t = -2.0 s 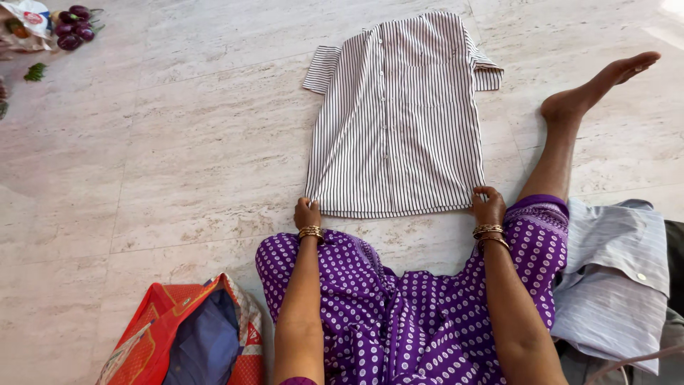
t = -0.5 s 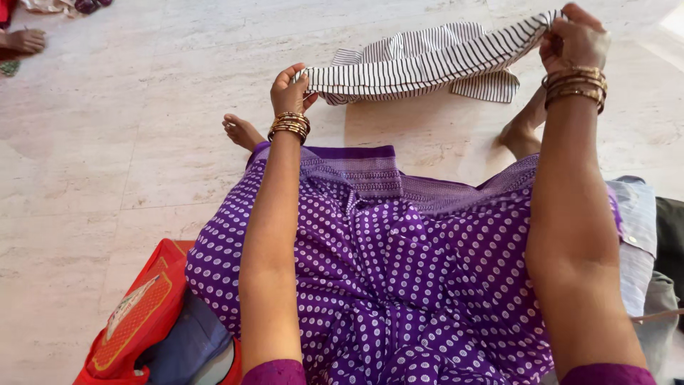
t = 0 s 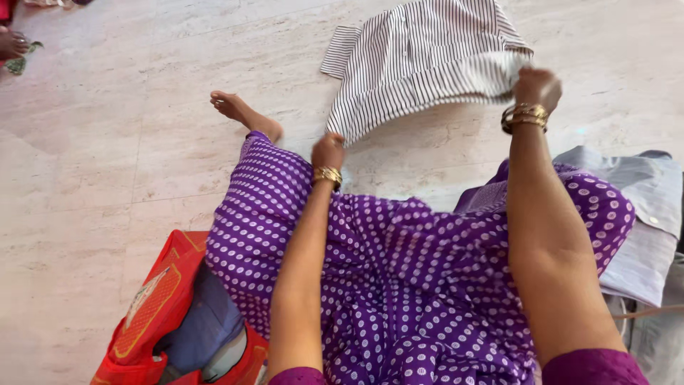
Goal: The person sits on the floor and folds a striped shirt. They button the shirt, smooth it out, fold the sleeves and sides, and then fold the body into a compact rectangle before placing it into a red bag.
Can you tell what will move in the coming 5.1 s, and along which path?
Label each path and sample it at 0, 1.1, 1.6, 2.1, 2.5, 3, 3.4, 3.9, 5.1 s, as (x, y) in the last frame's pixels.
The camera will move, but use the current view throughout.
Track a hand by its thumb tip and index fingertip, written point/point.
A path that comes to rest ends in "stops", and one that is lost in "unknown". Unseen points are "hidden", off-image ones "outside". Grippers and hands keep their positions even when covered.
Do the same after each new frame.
white shirt with black stripes: (422, 66) (424, 123) (419, 127) (423, 126) (421, 132) (414, 133) stops
left hand: (336, 142)/(340, 139) (377, 210)/(370, 206) (396, 227)/(396, 229) (414, 210)/(412, 207) (408, 195)/(409, 194) (407, 185)/(405, 184) (411, 188)/(408, 189) stops
right hand: (507, 94)/(521, 102) (419, 236)/(424, 239) (415, 230)/(416, 226) (420, 200)/(434, 196) (426, 199)/(430, 197) (418, 201)/(423, 196) (425, 194)/(427, 194) (417, 197)/(424, 197) (422, 193)/(422, 196)

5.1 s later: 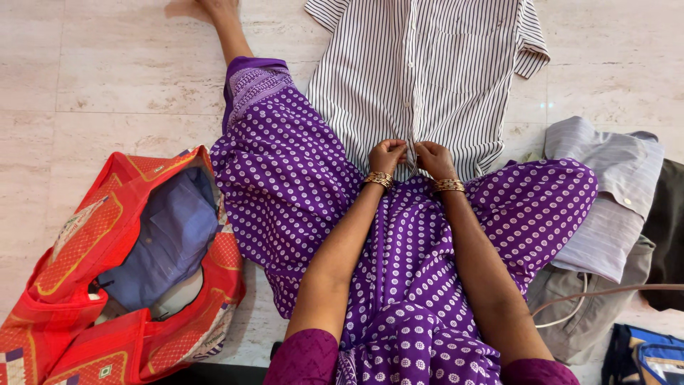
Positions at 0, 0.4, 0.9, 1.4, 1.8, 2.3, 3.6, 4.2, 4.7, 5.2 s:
white shirt with black stripes: (419, 75) (419, 74) (416, 73) (414, 76) (416, 72) (424, 84) (422, 95) (459, 28) (438, 44) (420, 81)
left hand: (405, 144)/(404, 144) (408, 146)/(403, 148) (403, 146)/(396, 143) (400, 147)/(391, 143) (404, 144)/(393, 140) (331, 141)/(330, 144) (344, 114)/(342, 106) (354, 12)/outside (346, 112)/(346, 107) (403, 188)/(400, 189)
right hand: (416, 146)/(415, 149) (410, 152)/(412, 149) (410, 149)/(410, 148) (407, 150)/(410, 148) (412, 149)/(414, 152) (469, 155)/(476, 157) (473, 64)/(483, 66) (546, 1)/outside (446, 114)/(453, 98) (412, 177)/(419, 177)

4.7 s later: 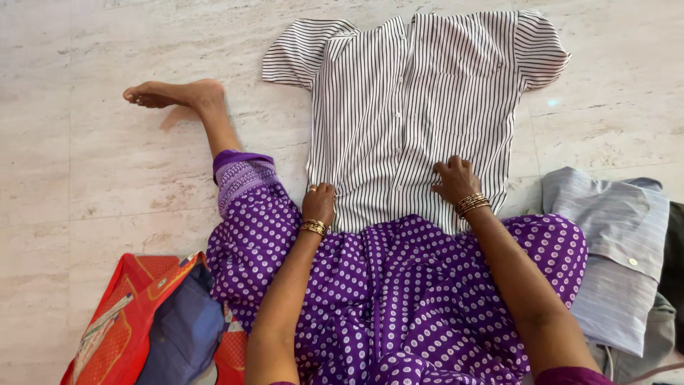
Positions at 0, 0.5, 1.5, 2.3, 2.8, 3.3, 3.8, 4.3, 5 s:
white shirt with black stripes: (411, 126) (399, 165) (414, 194) (427, 205) (388, 175) (403, 155) (403, 150) (406, 179) (403, 177)
left hand: (331, 199)/(330, 194) (397, 275)/(394, 274) (338, 145)/(327, 119) (369, 292)/(374, 291) (279, 170)/(247, 158) (366, 201)/(353, 177) (361, 202)/(350, 182) (381, 255)/(373, 256) (397, 220)/(400, 216)
right hand: (431, 192)/(436, 174) (404, 263)/(412, 259) (408, 243)/(416, 249) (404, 150)/(390, 141) (481, 80)/(496, 55) (413, 183)/(427, 156) (400, 210)/(405, 198) (400, 272)/(404, 272) (418, 207)/(421, 207)

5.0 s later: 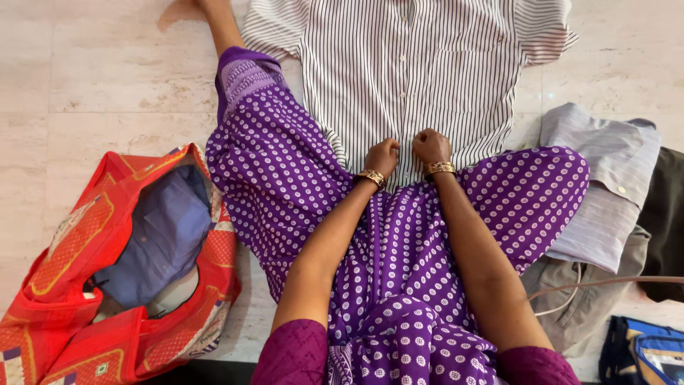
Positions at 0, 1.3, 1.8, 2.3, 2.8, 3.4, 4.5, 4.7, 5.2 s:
white shirt with black stripes: (406, 105) (413, 92) (419, 90) (419, 88) (417, 88) (411, 93) (411, 101) (402, 104) (394, 118)
left hand: (394, 148)/(397, 145) (399, 131)/(401, 135) (402, 130)/(401, 131) (403, 129)/(402, 129) (404, 126)/(403, 130) (402, 124)/(399, 133) (397, 132)/(387, 127) (377, 124)/(371, 104) (367, 105)/(352, 81)
right hand: (416, 138)/(418, 139) (401, 144)/(409, 130) (413, 138)/(413, 139) (413, 136)/(410, 134) (410, 131)/(409, 133) (403, 136)/(406, 133) (413, 136)/(414, 138) (435, 114)/(443, 108) (424, 81)/(445, 62)

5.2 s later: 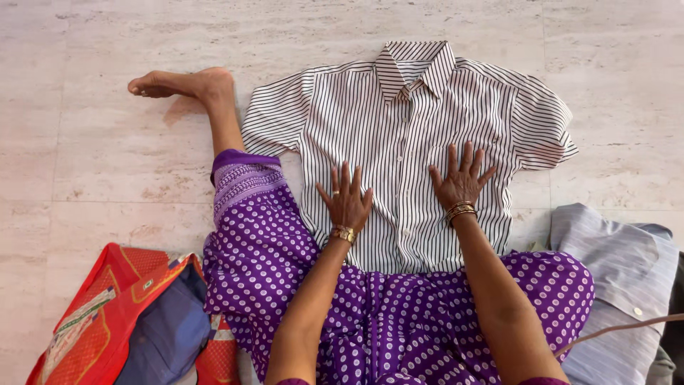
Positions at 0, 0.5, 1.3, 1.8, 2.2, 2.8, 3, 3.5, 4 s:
white shirt with black stripes: (406, 182) (406, 182) (397, 167) (399, 165) (401, 170) (394, 177) stops
left hand: (373, 187)/(358, 163) (361, 132)/(344, 108) (360, 157)/(349, 134) (379, 269)/(373, 270) (380, 275)/(374, 277) (383, 194)/(385, 191) (389, 187)/(388, 182) (390, 187)/(391, 183) (394, 184)/(390, 183)
right hand: (431, 166)/(453, 145) (425, 126)/(442, 105) (418, 180)/(425, 162) (400, 268)/(407, 268) (398, 209)/(407, 210) (405, 189)/(406, 188) (408, 187)/(407, 188) (393, 191)/(403, 182) (396, 194)/(402, 181)

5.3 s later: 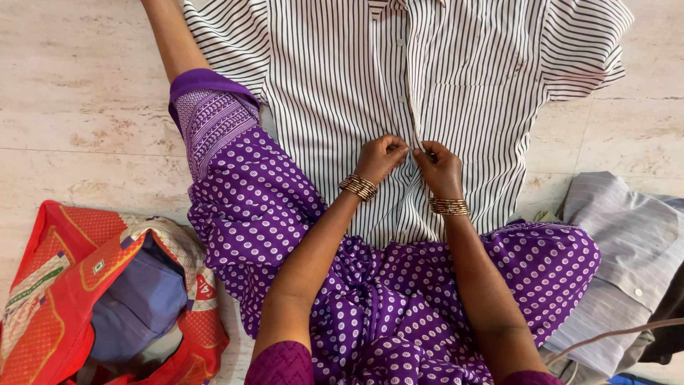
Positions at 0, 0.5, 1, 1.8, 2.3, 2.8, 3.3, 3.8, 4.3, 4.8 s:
white shirt with black stripes: (406, 126) (404, 124) (407, 123) (408, 145) (416, 162) (414, 162) (414, 156) stops
left hand: (407, 147)/(406, 148) (401, 147)/(404, 145) (407, 142)/(401, 145) (362, 184)/(364, 180) (367, 223)/(360, 220) (379, 220)/(372, 217) (395, 166)/(392, 163) stops
right hand: (416, 152)/(422, 146) (414, 152)/(415, 147) (412, 150)/(417, 145) (423, 190)/(430, 183) (419, 215)/(429, 220) (406, 173)/(415, 162) (413, 170)/(411, 168) (394, 186)/(404, 162) (412, 167)/(413, 162) (409, 172)/(408, 168)

